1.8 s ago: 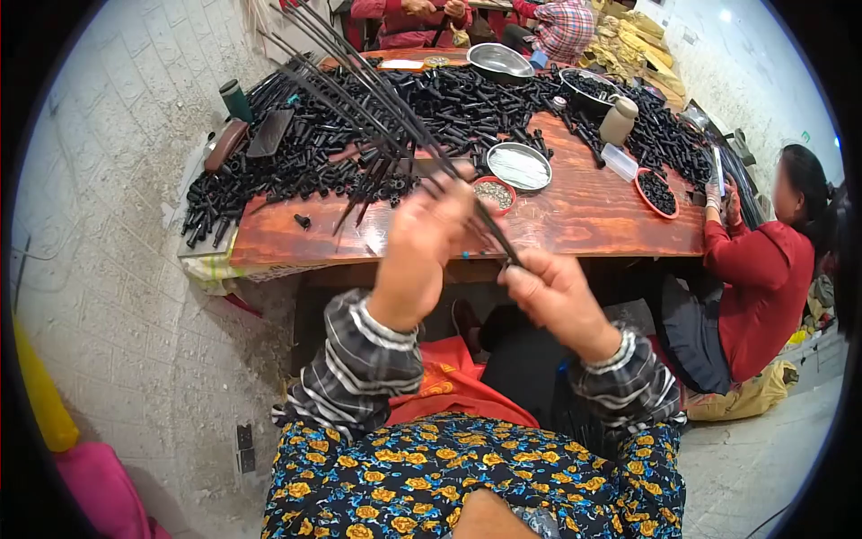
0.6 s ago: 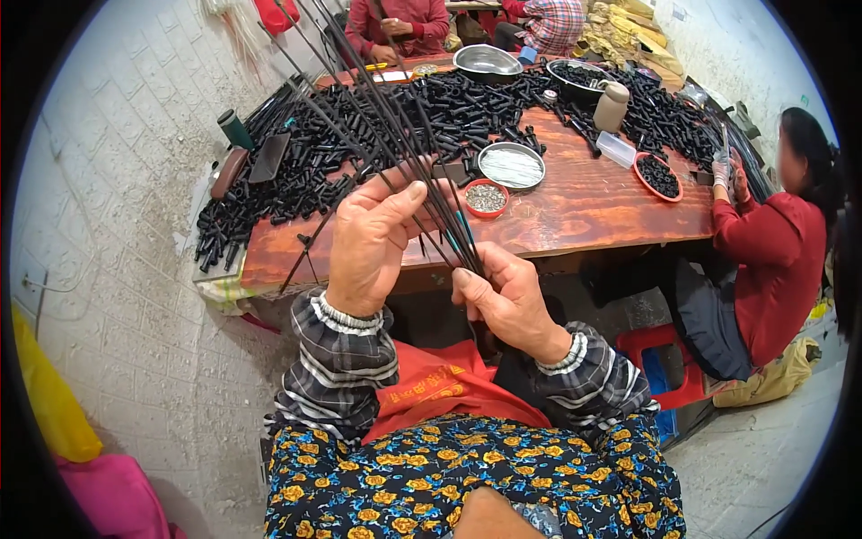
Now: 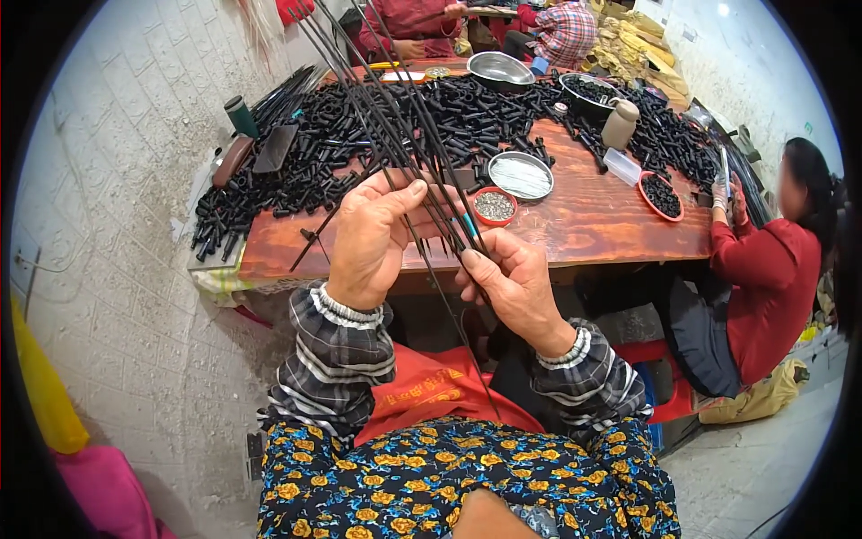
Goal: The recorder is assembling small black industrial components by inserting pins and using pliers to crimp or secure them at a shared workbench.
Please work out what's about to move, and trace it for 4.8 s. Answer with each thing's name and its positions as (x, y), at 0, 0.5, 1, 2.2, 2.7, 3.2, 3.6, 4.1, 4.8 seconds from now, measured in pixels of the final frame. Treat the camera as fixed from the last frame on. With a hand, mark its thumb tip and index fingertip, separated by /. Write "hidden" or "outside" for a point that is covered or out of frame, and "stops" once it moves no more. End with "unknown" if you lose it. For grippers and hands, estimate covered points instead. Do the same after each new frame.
bundle of black umbrella ribs: (411, 159) (422, 156) (397, 166) (423, 149) (432, 173) (433, 165) (432, 172) (408, 162) (422, 214)
left hand: (420, 181)/(432, 174) (407, 172)/(419, 173) (398, 180)/(409, 177) (429, 159)/(445, 160) (459, 180)/(456, 143) (429, 156)/(470, 155) (445, 181)/(474, 175) (406, 102)/(439, 102) (428, 243)/(441, 234)
right hand: (469, 252)/(462, 257) (478, 241)/(470, 243) (515, 238)/(512, 237) (468, 261)/(464, 251) (456, 280)/(439, 281) (460, 290)/(440, 282) (464, 302)/(440, 296) (424, 241)/(414, 251) (429, 308)/(439, 307)

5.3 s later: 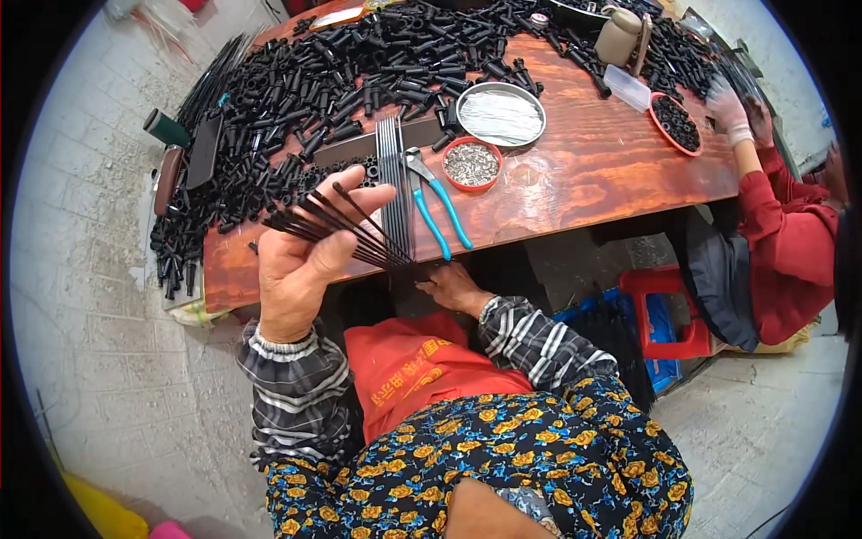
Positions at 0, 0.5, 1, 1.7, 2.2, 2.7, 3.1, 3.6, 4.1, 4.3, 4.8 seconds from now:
bundle of black umbrella ribs: (384, 243) (393, 229) (412, 229) (376, 242) (381, 245) (377, 244) (380, 245) (381, 246) (387, 243) stops
thin silver wire: hidden hidden hidden (471, 108) (382, 145) (367, 134) stops
left hand: (348, 234)/(348, 169) (348, 180)/(370, 162) (358, 187)/(377, 165) (358, 164)/(384, 142) (364, 161)/(390, 146) (361, 158)/(385, 139) (363, 156)/(387, 141) (372, 157)/(392, 144) (393, 159)/(412, 140) (396, 162)/(409, 141) (398, 153)/(409, 143)
right hand: (420, 288)/(425, 282) (477, 302)/(480, 289) (506, 117)/(503, 116) (485, 102)/(480, 99) (458, 146)/(394, 135) (455, 128)/(382, 122) (451, 126)/(386, 120) (453, 130)/(385, 130) (438, 114)/(389, 120) (432, 124)/(390, 128) (418, 124)/(387, 123)

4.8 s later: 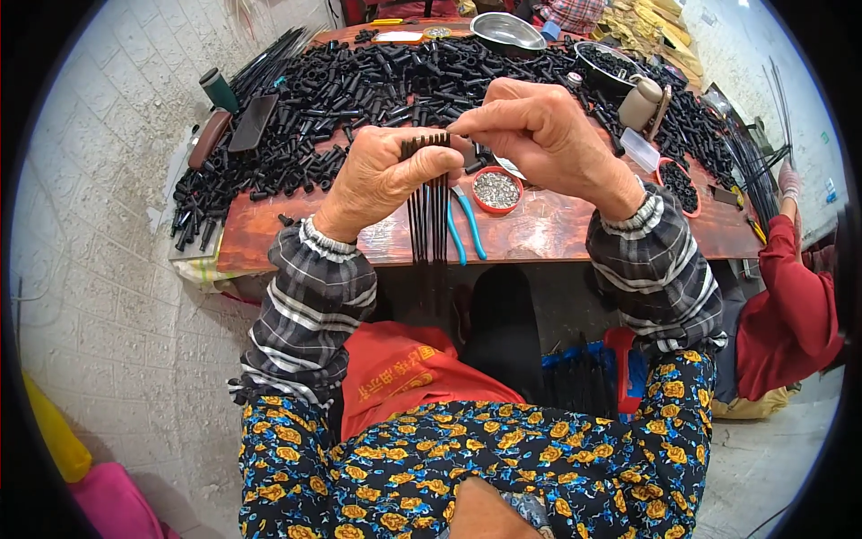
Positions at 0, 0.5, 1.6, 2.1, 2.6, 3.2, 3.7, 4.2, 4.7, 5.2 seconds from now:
bundle of black umbrella ribs: (428, 226) (430, 229) (431, 225) (428, 224) (408, 216) (420, 313) (424, 267) (430, 278) hidden hidden
thin silver wire: (439, 133) (434, 136) (426, 136) (396, 137) (381, 180) (391, 416) (358, 223) (380, 415) hidden hidden
left hand: (458, 155)/(462, 152) (458, 157)/(461, 154) (466, 156)/(475, 156) (427, 151)/(447, 139) (437, 205)/(435, 167) (446, 211)/(446, 176) (444, 213)/(446, 181) (442, 217)/(445, 184) unknown
right hand: (478, 136)/(457, 129) (473, 141)/(455, 133) (479, 133)/(464, 107) (403, 238)/(403, 207) (409, 251)/(405, 230) (436, 338)/(415, 307) (532, 158)/(532, 156) (518, 147)/(514, 151) (467, 150)/(446, 146) (465, 143)/(447, 139)

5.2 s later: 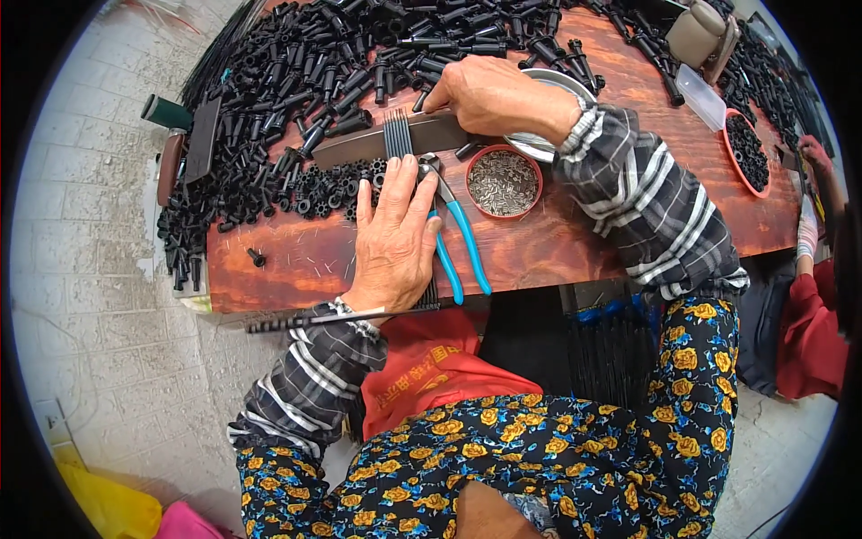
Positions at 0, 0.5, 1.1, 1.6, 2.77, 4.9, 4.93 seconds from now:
thin silver wire: hidden hidden (365, 446) (266, 330) hidden (320, 437) (321, 436)
right hand: (453, 106)/(428, 104) (437, 109)/(414, 106) (546, 121)/(549, 106) (553, 113)/(557, 110) (463, 111)/(426, 105) (453, 97)/(415, 97) (446, 98)/(408, 99)

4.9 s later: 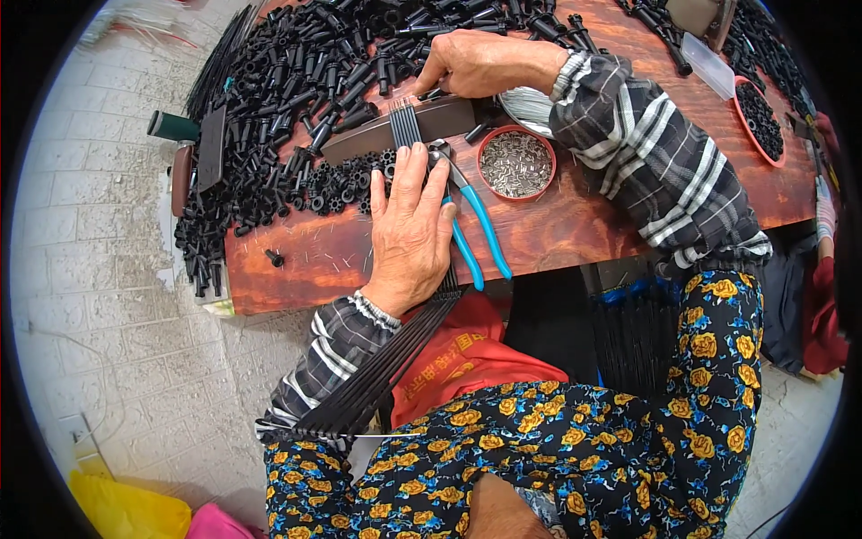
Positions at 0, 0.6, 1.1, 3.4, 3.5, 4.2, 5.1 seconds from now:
bundle of black umbrella ribs: (447, 296) (446, 294) (446, 293) (350, 246) (352, 249) (489, 286) (409, 373)
thin silver wire: (345, 430) (357, 416) (367, 405) (451, 260) (451, 261) hidden hidden
right hand: (451, 83)/(412, 88) (443, 84)/(406, 89) (404, 91)/(400, 71) (358, 268)/(353, 224) (366, 258)/(356, 224) (449, 341)/(450, 314) (426, 374)/(414, 352)

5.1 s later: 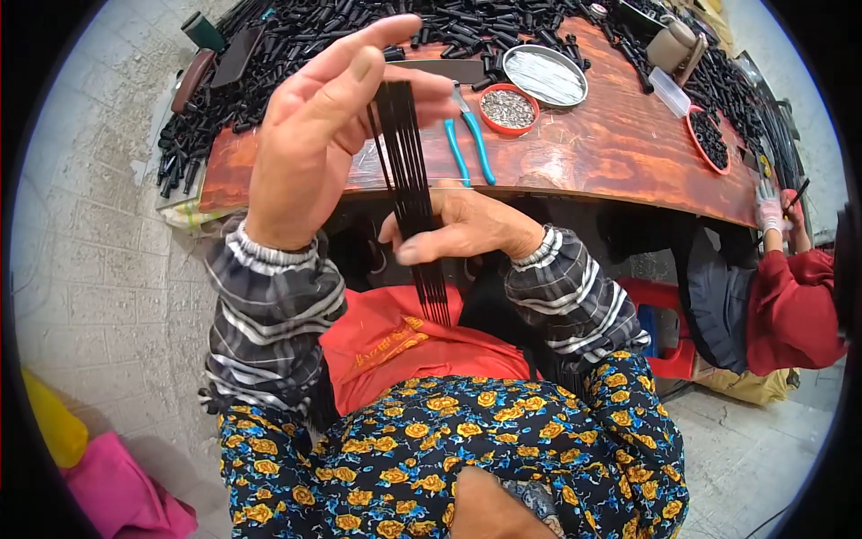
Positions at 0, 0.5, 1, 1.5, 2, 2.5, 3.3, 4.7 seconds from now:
bundle of black umbrella ribs: (415, 209) (430, 343) (433, 348) (433, 346) (434, 347) (433, 349) (434, 338) (431, 339)
left hand: (351, 48)/(397, 29) (355, 240)/(365, 228) (395, 227)/(397, 216) (373, 204)/(381, 196) (389, 217)/(392, 207) (376, 211)/(386, 207) (305, 165)/(313, 155) (266, 140)/(260, 153)
right hand: (409, 254)/(396, 241) (399, 266)/(397, 281) (404, 263)/(400, 281) (400, 254)/(398, 272) (401, 255)/(399, 276) (403, 251)/(402, 276) (413, 248)/(410, 267) (409, 254)/(409, 270)

